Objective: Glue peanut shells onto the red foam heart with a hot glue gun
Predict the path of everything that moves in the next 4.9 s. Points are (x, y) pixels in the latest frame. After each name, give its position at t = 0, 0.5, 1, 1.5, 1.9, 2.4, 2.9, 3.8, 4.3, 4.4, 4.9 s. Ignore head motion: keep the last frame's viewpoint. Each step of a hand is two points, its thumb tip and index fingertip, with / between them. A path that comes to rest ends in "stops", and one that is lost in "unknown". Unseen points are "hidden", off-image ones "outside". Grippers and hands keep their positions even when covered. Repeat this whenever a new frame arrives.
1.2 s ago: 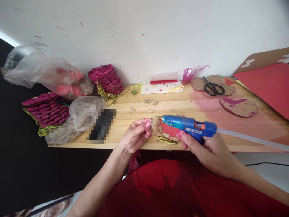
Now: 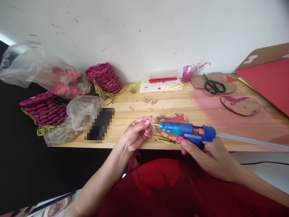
blue hot glue gun: (189, 131) (189, 131) (189, 131) (190, 130) (200, 120) (210, 113) stops
peanut shell: (151, 120) (151, 120) (151, 120) (153, 120) (154, 116) (178, 116) hidden hidden hidden hidden hidden
left hand: (151, 122)/(148, 124) (151, 122)/(147, 126) (151, 122)/(146, 126) (152, 120)/(147, 126) (154, 118)/(149, 121) (174, 117)/(177, 118) (179, 117)/(178, 120) (179, 117)/(178, 119) (177, 115)/(179, 115) (174, 113)/(176, 114) (179, 116)/(180, 118)
right hand: (181, 139)/(185, 151) (181, 140)/(184, 151) (182, 140)/(186, 153) (182, 139)/(186, 150) (190, 124)/(187, 133) (204, 114)/(197, 118) stops

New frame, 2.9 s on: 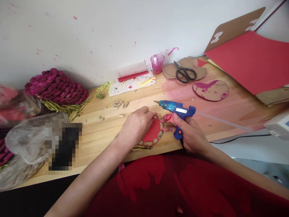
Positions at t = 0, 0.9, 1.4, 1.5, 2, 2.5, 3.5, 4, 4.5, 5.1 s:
left hand: (152, 118)/(152, 121) (152, 117)/(153, 119) (149, 116)/(152, 116) (145, 115)/(148, 116) (152, 117)/(154, 117) (152, 116)/(154, 117) (153, 116)/(154, 119) stops

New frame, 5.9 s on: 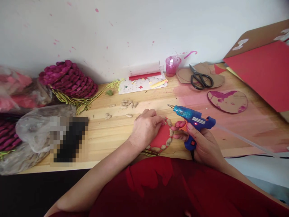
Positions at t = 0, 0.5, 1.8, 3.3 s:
left hand: (162, 121)/(163, 124) (161, 121)/(162, 124) (148, 129)/(148, 131) (74, 146)/(72, 133)

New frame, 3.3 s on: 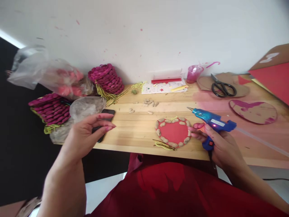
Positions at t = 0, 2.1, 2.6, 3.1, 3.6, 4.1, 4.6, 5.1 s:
left hand: (113, 125)/(110, 116) (14, 58)/(4, 52) (28, 62)/(27, 52) (16, 49)/(14, 40) (136, 103)/(140, 101) (126, 102)/(130, 103) (133, 113)/(137, 112) (135, 114)/(137, 114)

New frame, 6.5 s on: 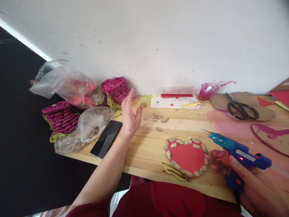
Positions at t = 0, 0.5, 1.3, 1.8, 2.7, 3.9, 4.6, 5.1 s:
left hand: (141, 106)/(136, 93) (152, 119)/(156, 119) (157, 120)/(159, 121) (157, 121)/(155, 122) (152, 122)/(154, 121) (157, 125)/(157, 126) (182, 147)/(181, 148) (182, 147)/(180, 149)

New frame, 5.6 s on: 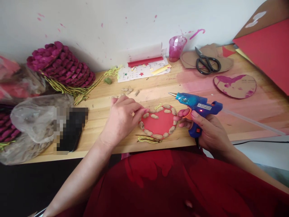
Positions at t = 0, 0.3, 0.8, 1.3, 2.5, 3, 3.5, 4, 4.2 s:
left hand: (146, 109)/(144, 113) (149, 113)/(152, 114) (153, 115)/(152, 117) (143, 106)/(145, 109) (168, 142)/(169, 139) (163, 188)/(167, 181) (124, 187)/(131, 174) (149, 116)/(151, 116) (153, 115)/(153, 115)

